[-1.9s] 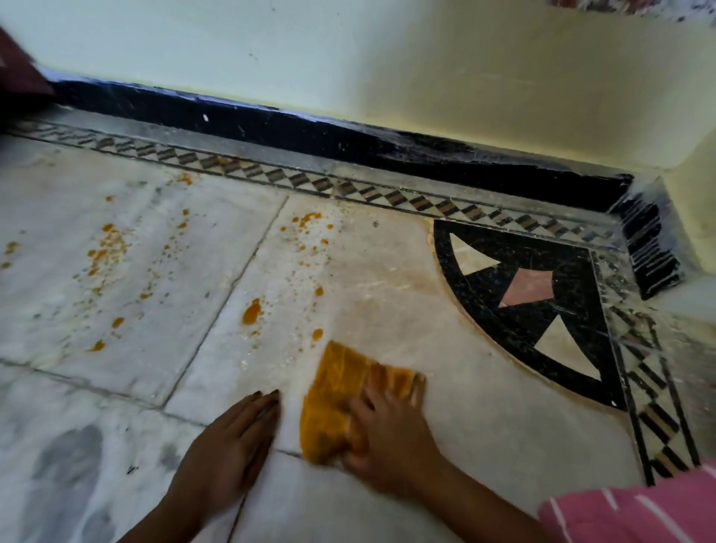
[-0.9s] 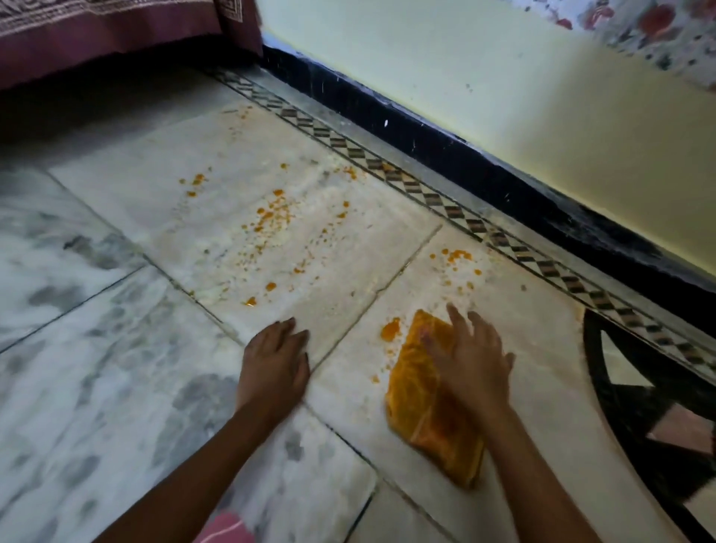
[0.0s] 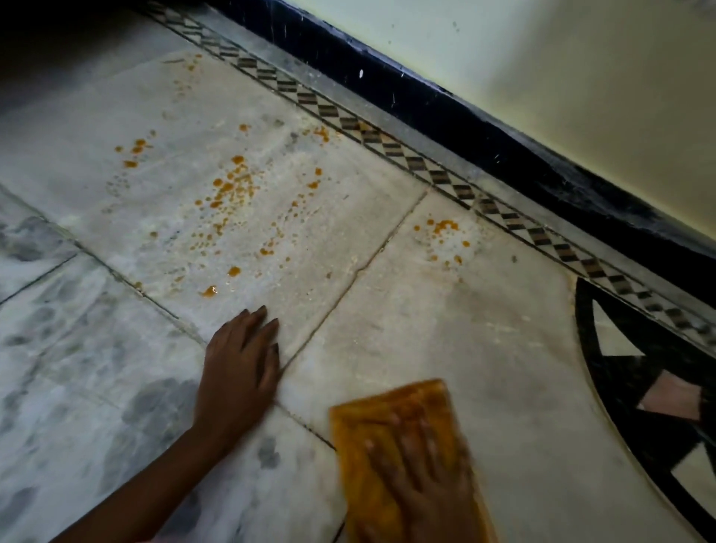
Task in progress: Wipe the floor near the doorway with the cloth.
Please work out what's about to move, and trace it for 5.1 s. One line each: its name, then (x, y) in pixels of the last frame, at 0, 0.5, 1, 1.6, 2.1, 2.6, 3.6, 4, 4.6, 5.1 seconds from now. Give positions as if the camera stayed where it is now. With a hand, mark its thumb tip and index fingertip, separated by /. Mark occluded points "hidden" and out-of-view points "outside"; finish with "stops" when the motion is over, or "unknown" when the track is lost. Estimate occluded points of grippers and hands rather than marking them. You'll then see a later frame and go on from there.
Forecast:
orange cloth: (405, 468) (376, 324) (422, 321) (399, 335) (361, 423) (243, 378) (266, 305) (374, 272) (422, 306) (421, 322)
left hand: (274, 344)/(274, 326) (272, 340)/(275, 320) (269, 345)/(277, 325) (187, 370)/(206, 343) (148, 342)/(158, 320) (137, 346)/(146, 320) (183, 324)/(188, 303) (265, 313)/(270, 295) (338, 285)/(342, 268) (349, 280)/(346, 262)
right hand: (358, 515)/(370, 425) (326, 314)/(358, 277) (374, 305)/(408, 277) (346, 324)/(380, 281) (325, 465)/(328, 385) (192, 417)/(196, 352) (218, 313)/(233, 264) (333, 260)/(360, 232) (383, 306)/(401, 263) (383, 327)/(396, 278)

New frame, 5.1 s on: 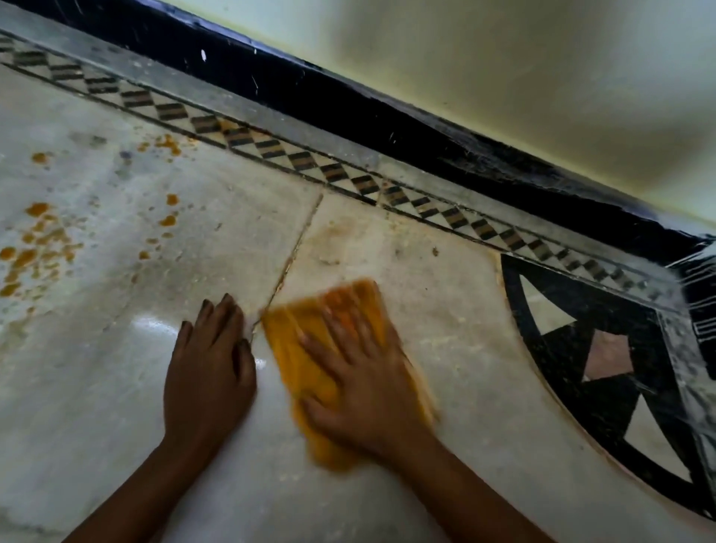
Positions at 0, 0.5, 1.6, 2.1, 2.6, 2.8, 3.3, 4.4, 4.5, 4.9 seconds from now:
orange cloth: (347, 372) (389, 360) (379, 299) (286, 415) outside outside (55, 497) (2, 396) (25, 391) outside
left hand: (243, 343)/(239, 315) (225, 333)/(213, 303) (173, 404)/(176, 376) outside outside outside outside outside outside outside
right hand: (301, 393)/(303, 324) (359, 390)/(349, 325) (334, 291)/(356, 248) (240, 441)/(230, 366) outside outside outside outside outside outside

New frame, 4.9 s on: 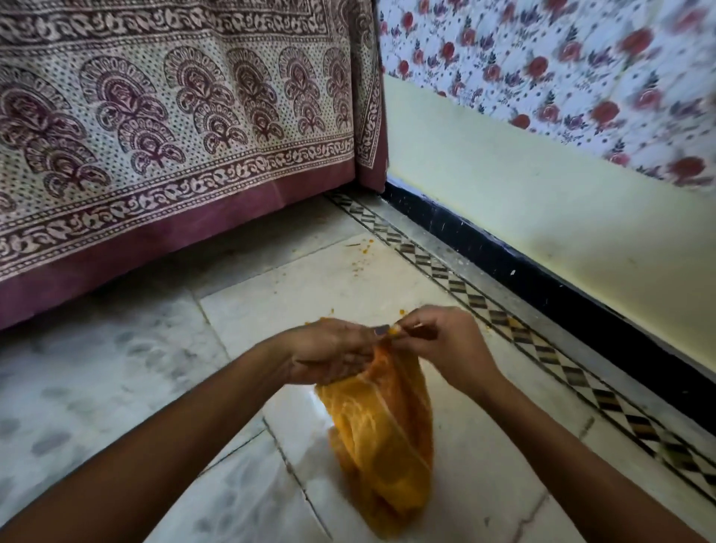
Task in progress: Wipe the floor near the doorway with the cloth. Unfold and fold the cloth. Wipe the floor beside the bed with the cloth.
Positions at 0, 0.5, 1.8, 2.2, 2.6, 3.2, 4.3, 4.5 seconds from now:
orange cloth: (380, 425) (460, 183) (435, 309) (384, 394) (428, 337) (421, 383) (392, 306) (415, 367)
left hand: (384, 341)/(390, 351) (317, 128)/(326, 142) (383, 327)/(383, 300) (338, 373)/(328, 350) (343, 366)/(334, 349) (344, 358)/(335, 340) (340, 360)/(332, 343) (338, 365)/(331, 352)
right hand: (388, 344)/(389, 329) (610, 113)/(629, 104) (477, 318)/(485, 306) (364, 374)/(371, 341) (401, 340)/(414, 315) (395, 408)/(391, 365) (358, 321)/(363, 288) (394, 414)/(377, 363)

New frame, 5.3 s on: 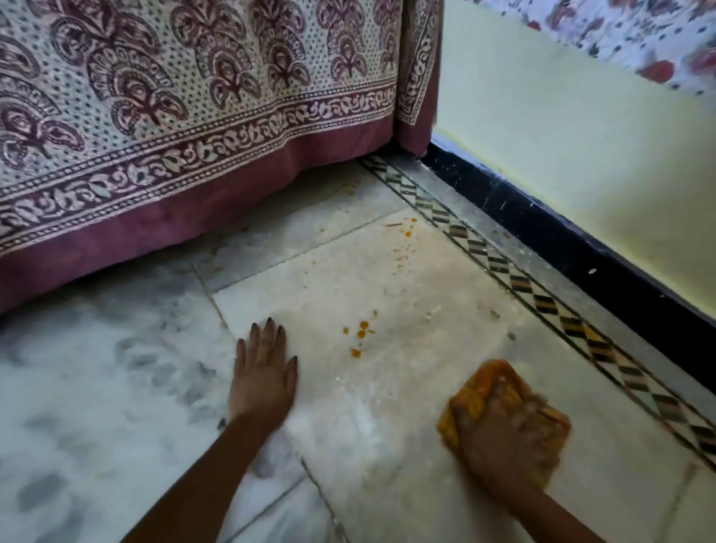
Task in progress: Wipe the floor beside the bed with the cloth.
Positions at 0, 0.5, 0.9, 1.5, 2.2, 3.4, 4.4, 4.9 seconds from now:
orange cloth: (503, 423) (432, 407) (408, 392) (441, 292) (356, 218) (347, 254) (341, 280) (294, 283)
left hand: (293, 357)/(277, 339) (285, 353)/(277, 332) (242, 307)/(231, 286) (251, 314)/(243, 281) (284, 262)/(273, 243) (284, 263)/(268, 243) (181, 348)/(162, 328) (182, 348)/(159, 324)
right hand: (453, 394)/(506, 378) (408, 412)/(413, 368) (385, 417)/(379, 369) (416, 299)/(428, 265) (332, 225)/(339, 200) (328, 269)/(325, 235) (319, 294)/(359, 262) (289, 296)/(295, 258)

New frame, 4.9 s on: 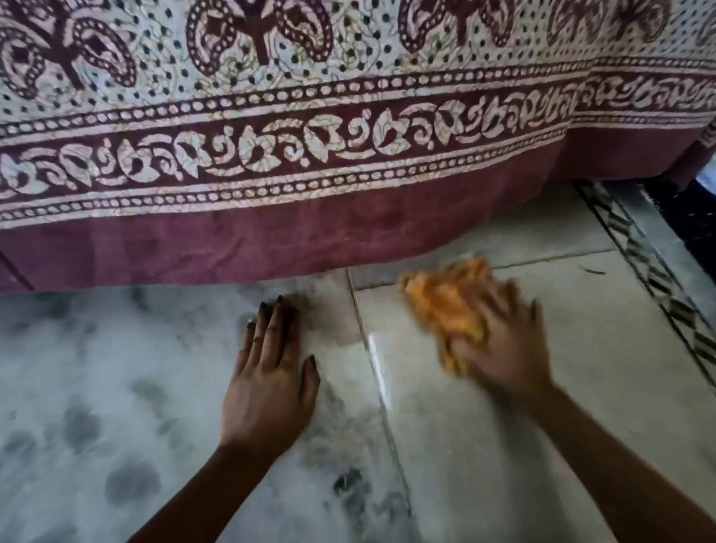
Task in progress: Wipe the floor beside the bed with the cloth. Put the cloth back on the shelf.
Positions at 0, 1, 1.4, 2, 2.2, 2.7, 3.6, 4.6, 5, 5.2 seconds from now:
orange cloth: (453, 313) (447, 366) (383, 285) (417, 400) (492, 394) outside hidden hidden hidden hidden
left hand: (311, 356)/(289, 309) (310, 355)/(285, 310) (311, 357)/(285, 316) (354, 345)/(365, 302) (470, 369)/(471, 306) outside unknown
right hand: (446, 332)/(460, 277) (437, 394)/(441, 325) (369, 298)/(396, 250) (425, 365)/(423, 350) (501, 368)/(497, 348) outside unknown

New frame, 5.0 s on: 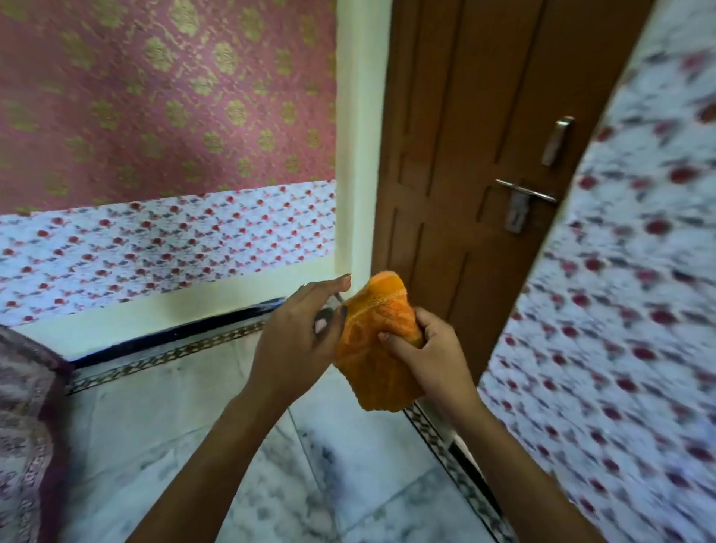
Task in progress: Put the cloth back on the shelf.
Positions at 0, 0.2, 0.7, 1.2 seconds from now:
orange cloth: (378, 341) (528, 504) outside outside
left hand: (349, 309)/(350, 279) (504, 447)/(509, 395) outside outside
right hand: (378, 332)/(382, 319) (525, 487)/(530, 478) outside outside

